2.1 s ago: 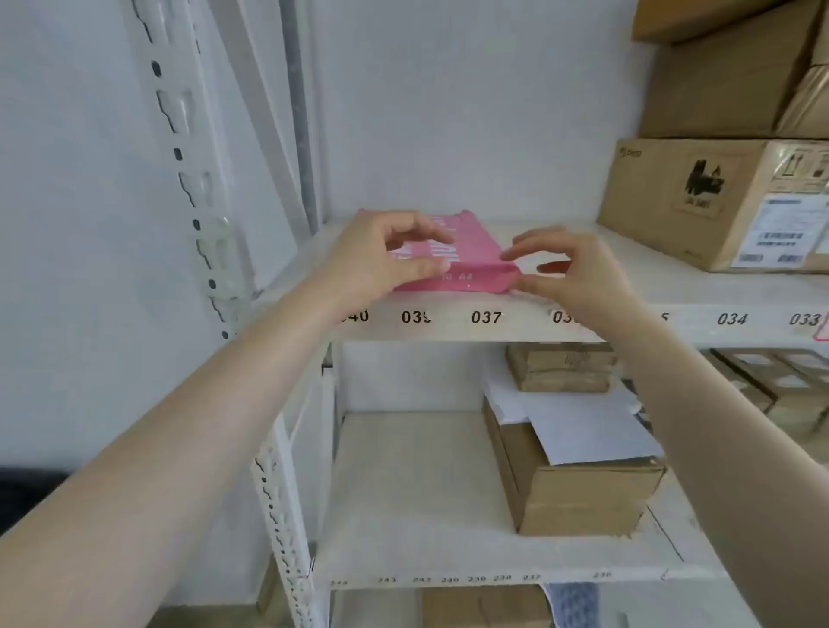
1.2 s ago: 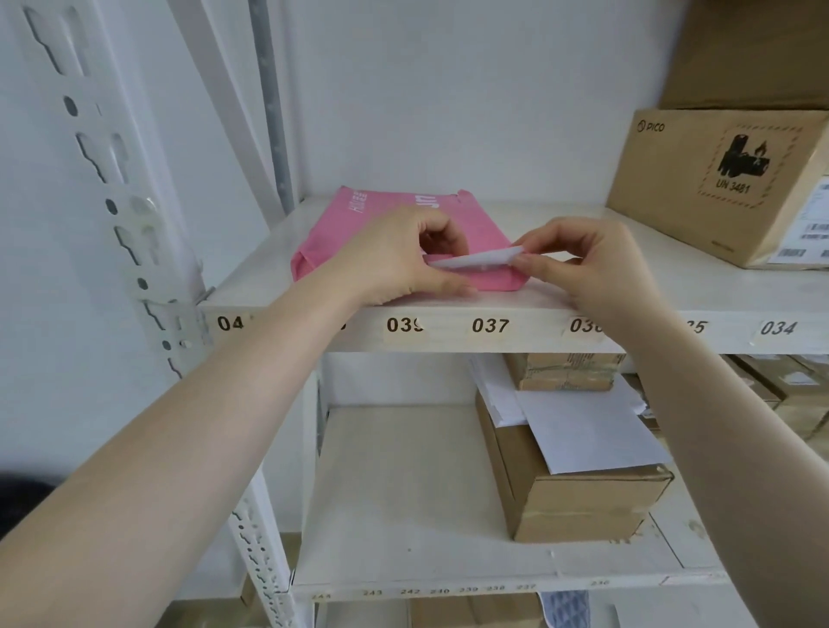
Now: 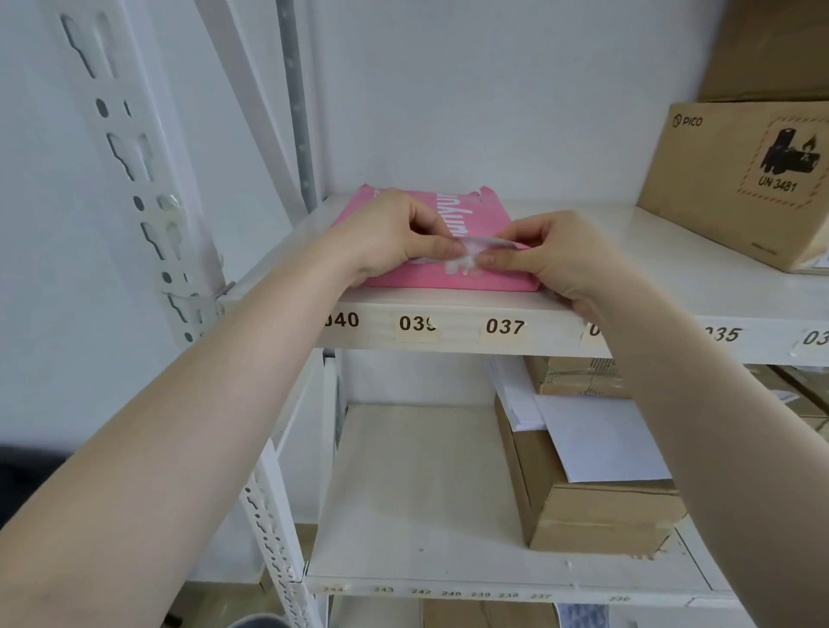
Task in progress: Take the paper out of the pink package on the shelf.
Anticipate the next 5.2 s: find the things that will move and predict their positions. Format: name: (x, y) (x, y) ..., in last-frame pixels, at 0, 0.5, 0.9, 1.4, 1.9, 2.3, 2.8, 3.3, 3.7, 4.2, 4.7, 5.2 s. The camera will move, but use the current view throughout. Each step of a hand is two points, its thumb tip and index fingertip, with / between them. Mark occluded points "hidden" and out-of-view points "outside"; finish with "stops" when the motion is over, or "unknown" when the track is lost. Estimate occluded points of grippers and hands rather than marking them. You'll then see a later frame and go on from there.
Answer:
white paper sheets: hidden hidden hidden hidden hidden (457, 274) (437, 269) (435, 270) (424, 268) (442, 288) (423, 336) (422, 376)
pink paper package: (434, 237) (415, 237) (409, 238) (410, 236) (420, 234) (422, 238) (425, 235) (427, 234) (426, 237) stops
left hand: (467, 250)/(459, 253) (407, 285)/(402, 254) (390, 278)/(389, 256) (374, 240)/(365, 233) (409, 264)/(417, 244) (409, 278)/(403, 280) (415, 262)/(427, 246) (412, 260)/(404, 253) (403, 236)/(394, 241) (389, 295)/(382, 308) (384, 404)/(373, 410) (337, 353)/(364, 365)
right hand: (473, 260)/(481, 250) (412, 273)/(426, 249) (395, 268)/(408, 258) (405, 229)/(414, 232) (406, 229)/(420, 233) (430, 257)/(437, 246) (438, 252)/(455, 245) (435, 259)/(454, 247) (435, 246)/(452, 229) (534, 258)/(572, 258) (528, 322)/(526, 334) (535, 403)/(519, 386)

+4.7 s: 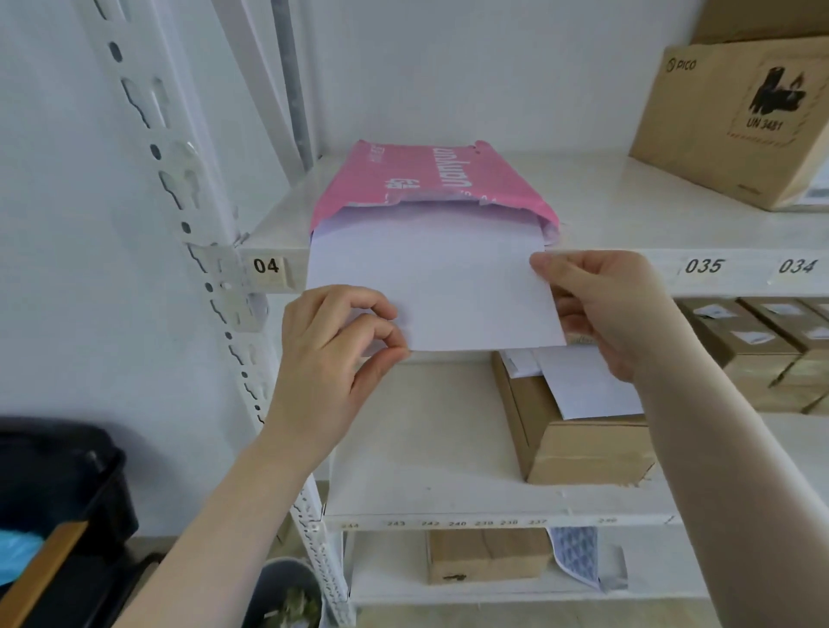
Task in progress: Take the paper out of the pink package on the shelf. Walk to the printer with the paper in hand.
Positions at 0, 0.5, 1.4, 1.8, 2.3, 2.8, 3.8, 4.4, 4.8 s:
white paper sheets: (434, 274) (434, 311) (507, 454) outside hidden hidden hidden hidden hidden
left hand: (403, 335)/(391, 343) (358, 289)/(380, 303) (451, 513)/(453, 513) outside outside outside unknown
right hand: (531, 258)/(528, 270) (538, 328)/(523, 319) (603, 513)/(595, 537) outside unknown

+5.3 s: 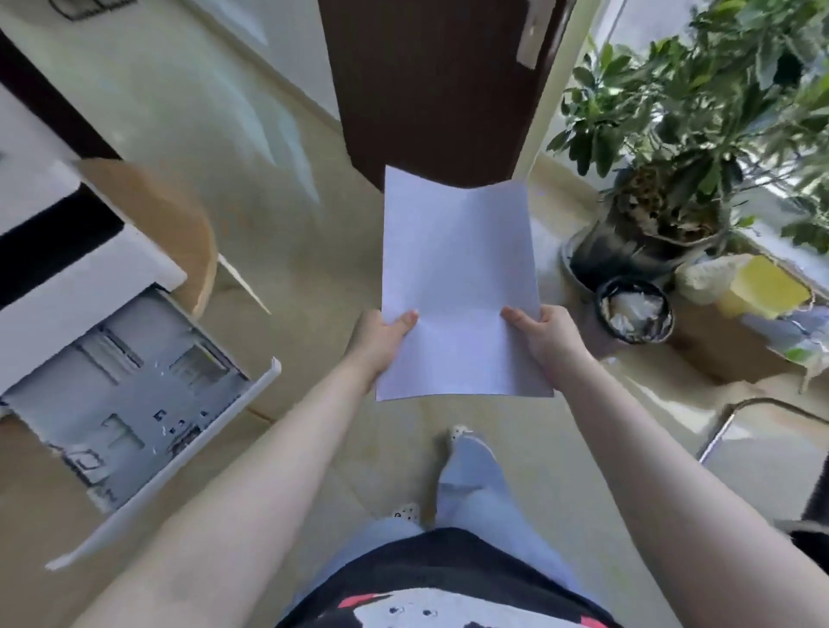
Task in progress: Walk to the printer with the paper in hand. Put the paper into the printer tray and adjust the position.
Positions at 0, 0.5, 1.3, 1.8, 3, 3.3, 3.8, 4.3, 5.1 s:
white paper sheets: (462, 289) (272, 303) (129, 395) (130, 393) (132, 386) (131, 386) (131, 386) (129, 387) (136, 386)
left hand: (418, 310)/(416, 321) (250, 345)/(252, 347) (89, 437)/(107, 441) (91, 426)/(108, 438) (117, 443)/(120, 457) (123, 445)/(111, 471) (123, 446)/(89, 469) (145, 439)/(41, 489) (164, 437)/(42, 478)
right hand: (502, 308)/(504, 319) (313, 280)/(330, 293) (158, 368)/(181, 379) (183, 384)/(187, 386) (191, 384)/(180, 381) (186, 384)/(182, 383) (191, 401)/(200, 397) (192, 401)/(215, 343) (194, 415)/(226, 338)

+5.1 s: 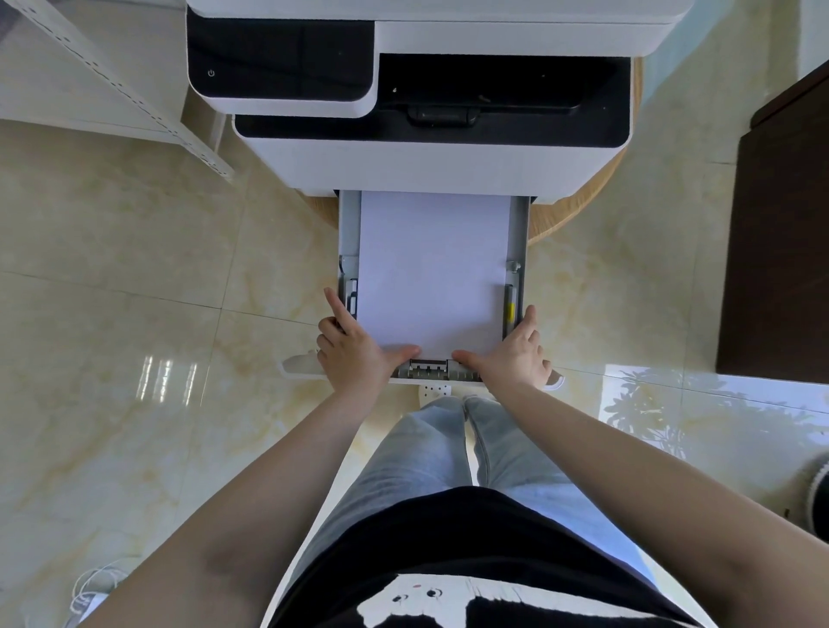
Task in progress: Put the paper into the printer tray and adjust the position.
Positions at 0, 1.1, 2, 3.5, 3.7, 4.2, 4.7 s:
left hand: (419, 349)/(323, 293) (381, 331)/(333, 316) (408, 349)/(368, 288) (349, 310)/(343, 309) (347, 310)/(341, 310) (349, 308)/(347, 311) (352, 308)/(352, 310)
right hand: (453, 354)/(537, 308) (485, 336)/(524, 327) (471, 348)/(507, 295) (507, 315)/(506, 316) (509, 313)/(508, 318) stops

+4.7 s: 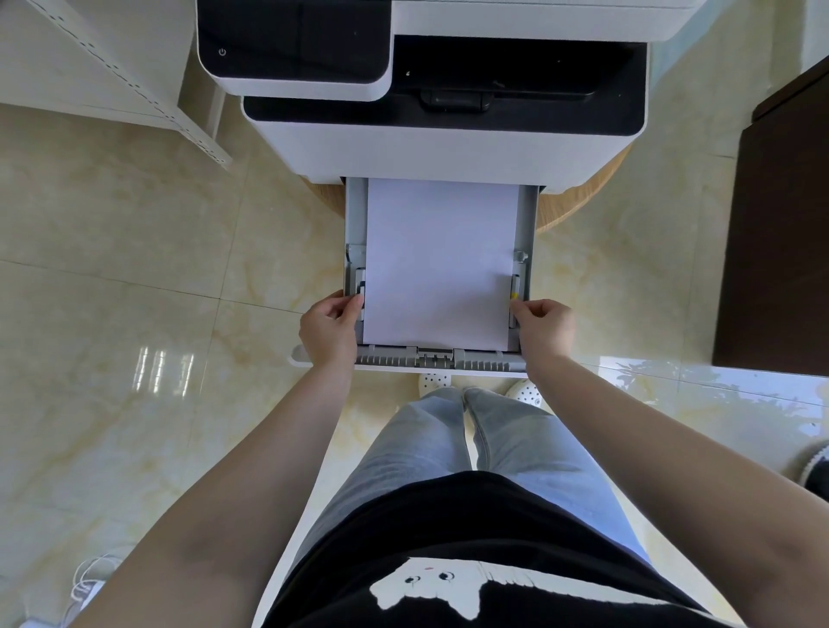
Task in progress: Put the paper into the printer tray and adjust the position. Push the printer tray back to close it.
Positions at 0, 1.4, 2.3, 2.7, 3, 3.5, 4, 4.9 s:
left hand: (359, 297)/(359, 299) (360, 284)/(359, 279) (359, 307)/(354, 305) (359, 308)/(355, 311) (361, 310)/(358, 314) (358, 309)/(340, 315) (360, 313)/(340, 309) (398, 362)/(400, 366)
right hand: (516, 300)/(514, 314) (517, 288)/(516, 297) (510, 313)/(512, 315) (509, 316)/(515, 312) (509, 318)/(513, 313) (511, 316)/(514, 311) (519, 319)/(533, 317) (464, 367)/(464, 371)

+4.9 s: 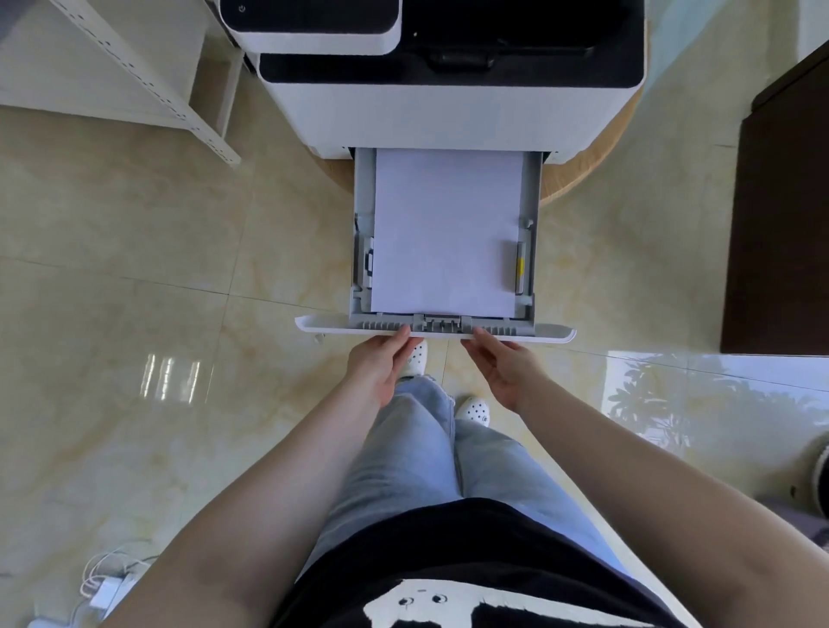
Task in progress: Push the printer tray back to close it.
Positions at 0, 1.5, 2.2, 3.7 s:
gray printer paper tray: (446, 246) (446, 197) (447, 175) (447, 157)
left hand: (409, 327)/(410, 332) (416, 240)/(414, 241) (422, 188)/(414, 203) (418, 170)/(409, 183)
right hand: (474, 330)/(473, 335) (480, 240)/(476, 241) (469, 189)/(471, 199) (475, 158)/(479, 179)

